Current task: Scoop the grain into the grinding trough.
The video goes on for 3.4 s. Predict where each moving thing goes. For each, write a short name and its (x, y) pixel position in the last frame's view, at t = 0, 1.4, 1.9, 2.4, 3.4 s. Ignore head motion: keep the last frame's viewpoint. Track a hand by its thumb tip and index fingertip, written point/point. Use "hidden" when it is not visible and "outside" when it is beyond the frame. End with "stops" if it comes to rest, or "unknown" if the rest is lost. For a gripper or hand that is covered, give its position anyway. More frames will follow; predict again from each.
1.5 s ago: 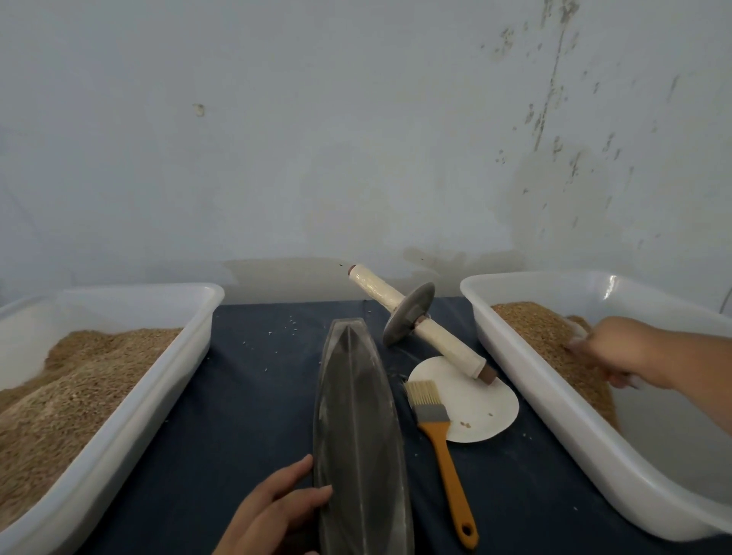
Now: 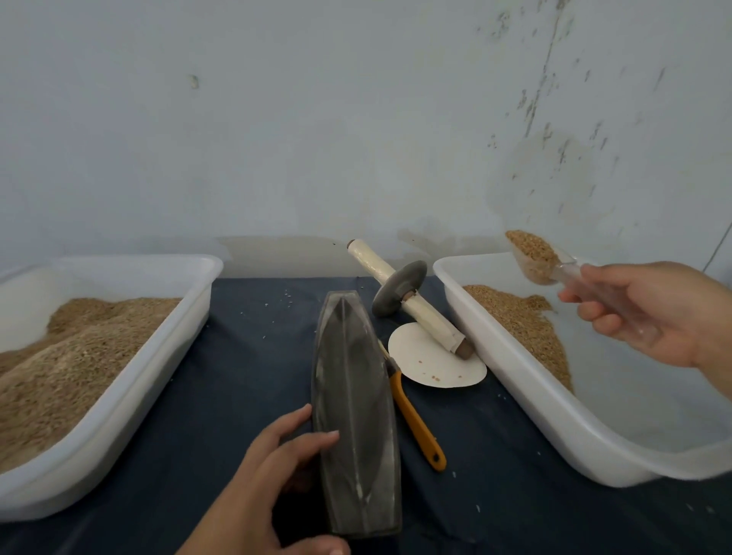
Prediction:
clear plastic scoop: (563, 271) (390, 380) (413, 339) (438, 295) (568, 350)
left hand: outside/(345, 435) outside/(339, 441) outside/(317, 445) outside/(329, 434) outside/(335, 428)
right hand: (577, 269)/(561, 289) (403, 381)/(417, 401) unknown

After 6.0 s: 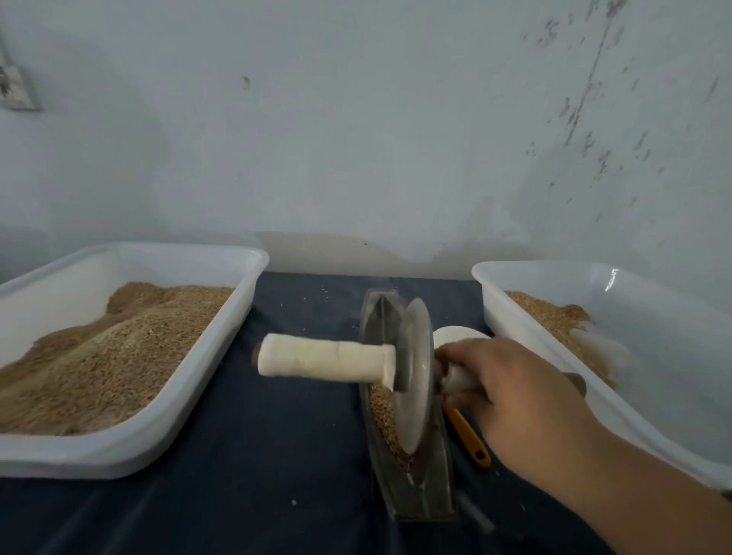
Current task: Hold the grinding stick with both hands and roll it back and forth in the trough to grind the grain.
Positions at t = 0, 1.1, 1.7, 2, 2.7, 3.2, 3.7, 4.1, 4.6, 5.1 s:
metal grinding wheel with white stick handles: (414, 372) (403, 381) (395, 354) (389, 321) (395, 352) (391, 342) (396, 361) (384, 332) (400, 367) (389, 339)
right hand: (446, 386)/(424, 366) (438, 393)/(408, 357) (423, 343)/(427, 315) (413, 297)/(422, 284) (417, 339)/(422, 316) (418, 349)/(416, 310) (457, 369)/(419, 350) (436, 341)/(415, 315) (460, 369)/(430, 350) (443, 346)/(423, 320)

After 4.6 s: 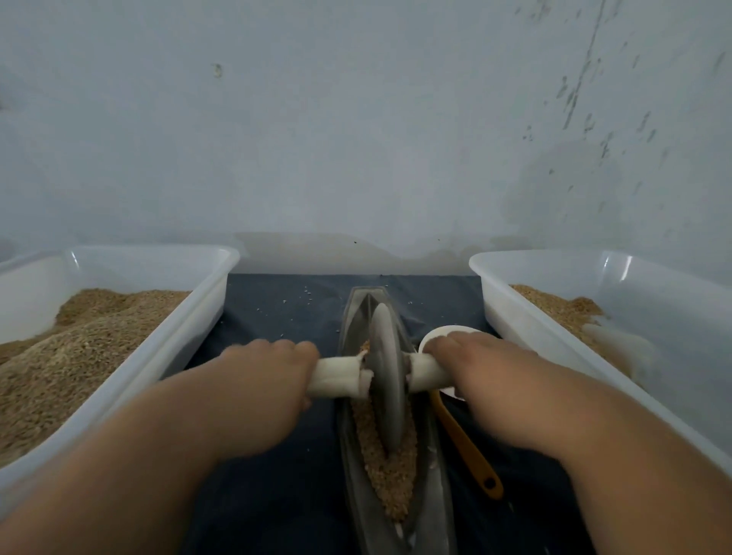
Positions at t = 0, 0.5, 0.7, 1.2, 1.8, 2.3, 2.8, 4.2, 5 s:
metal grinding wheel with white stick handles: (388, 375) (375, 343) (394, 398) (376, 322) (389, 401) (374, 320) (389, 401) (377, 327) (376, 341)
left hand: (318, 388)/(316, 371) (310, 354)/(317, 324) (312, 411)/(310, 394) (302, 335)/(310, 305) (308, 425)/(302, 408) (299, 347)/(306, 305) (307, 430)/(300, 411) (315, 339)/(318, 289) (323, 353)/(317, 332)
right hand: (458, 375)/(421, 354) (437, 348)/(412, 318) (476, 409)/(456, 400) (436, 332)/(416, 303) (472, 408)/(454, 398) (439, 336)/(417, 292) (461, 411)/(455, 403) (435, 336)/(416, 303) (437, 343)/(416, 310)

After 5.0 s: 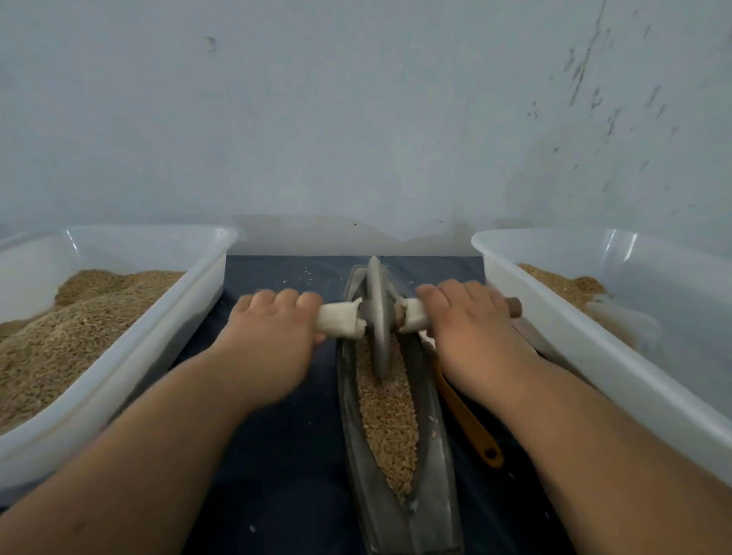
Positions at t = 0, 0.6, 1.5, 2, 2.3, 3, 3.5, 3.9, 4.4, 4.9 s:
metal grinding wheel with white stick handles: (377, 317) (384, 353) (385, 343) (375, 317) (382, 317) (378, 314) (383, 339) (385, 350) (384, 334) (380, 323)
left hand: (324, 329)/(317, 309) (323, 367)/(309, 364) (327, 357)/(318, 346) (323, 328)/(317, 306) (328, 326)/(319, 299) (322, 326)/(317, 300) (327, 349)/(317, 325) (328, 357)/(319, 347) (330, 347)/(314, 329) (328, 336)/(313, 317)
right hand: (439, 318)/(418, 286) (449, 357)/(427, 340) (438, 353)/(413, 301) (431, 320)/(411, 272) (436, 328)/(412, 277) (437, 322)/(404, 263) (436, 341)/(401, 284) unknown

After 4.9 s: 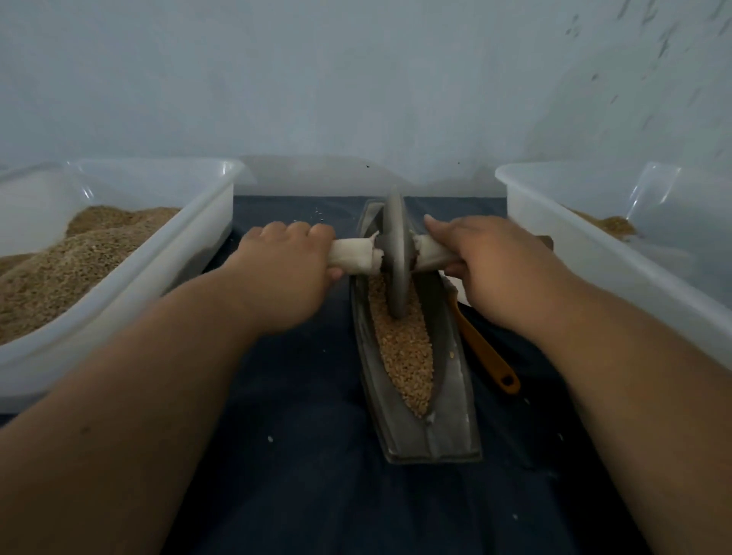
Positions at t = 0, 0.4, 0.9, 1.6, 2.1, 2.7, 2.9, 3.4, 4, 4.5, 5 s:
metal grinding wheel with white stick handles: (396, 254) (404, 281) (399, 244) (406, 273) (412, 285) (401, 243) (401, 260) (401, 260) (417, 297) (397, 231) (415, 298)
left hand: (341, 266)/(325, 247) (341, 292)/(326, 284) (338, 249)/(331, 230) (338, 284)/(324, 277) (339, 295)/(325, 284) (339, 252)/(329, 222) (340, 268)/(330, 246) (340, 268)/(327, 253) (340, 305)/(330, 297) (334, 252)/(331, 208) (334, 310)/(332, 298)
right hand: (452, 257)/(422, 206) (456, 289)/(421, 251) (451, 254)/(428, 200) (464, 280)/(417, 244) (467, 299)/(424, 260) (468, 256)/(433, 212) (450, 277)/(434, 262) (465, 271)/(427, 250) (482, 319)/(474, 301) (449, 239)/(435, 193) (477, 314)/(468, 301)

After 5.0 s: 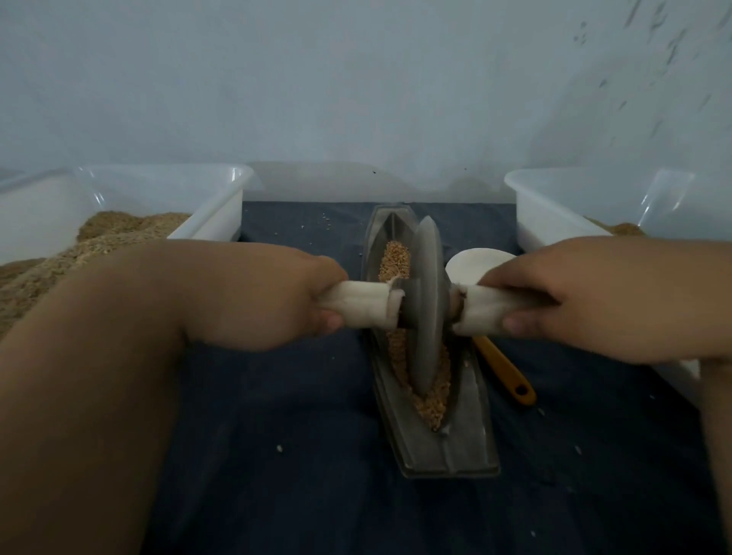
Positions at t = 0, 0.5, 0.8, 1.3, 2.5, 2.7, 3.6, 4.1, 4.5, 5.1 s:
metal grinding wheel with white stick handles: (427, 306) (406, 239) (410, 267) (408, 253) (410, 247) (410, 276) (406, 266) (409, 274) (403, 249) (408, 269)
left hand: (344, 317)/(342, 304) (340, 257)/(342, 206) (348, 278)/(340, 258) (349, 263)/(340, 241) (351, 262)/(341, 228) (353, 294)/(332, 288) (350, 278)/(338, 258) (351, 285)/(337, 281) (350, 265)/(338, 233) (354, 280)/(337, 266)
right hand: (491, 322)/(480, 309) (467, 228)/(460, 228) (467, 284)/(459, 261) (474, 262)/(457, 239) (467, 266)/(452, 227) (458, 297)/(451, 260) (459, 278)/(443, 241) (463, 283)/(449, 276) (453, 263)/(442, 214) (459, 275)/(448, 265)

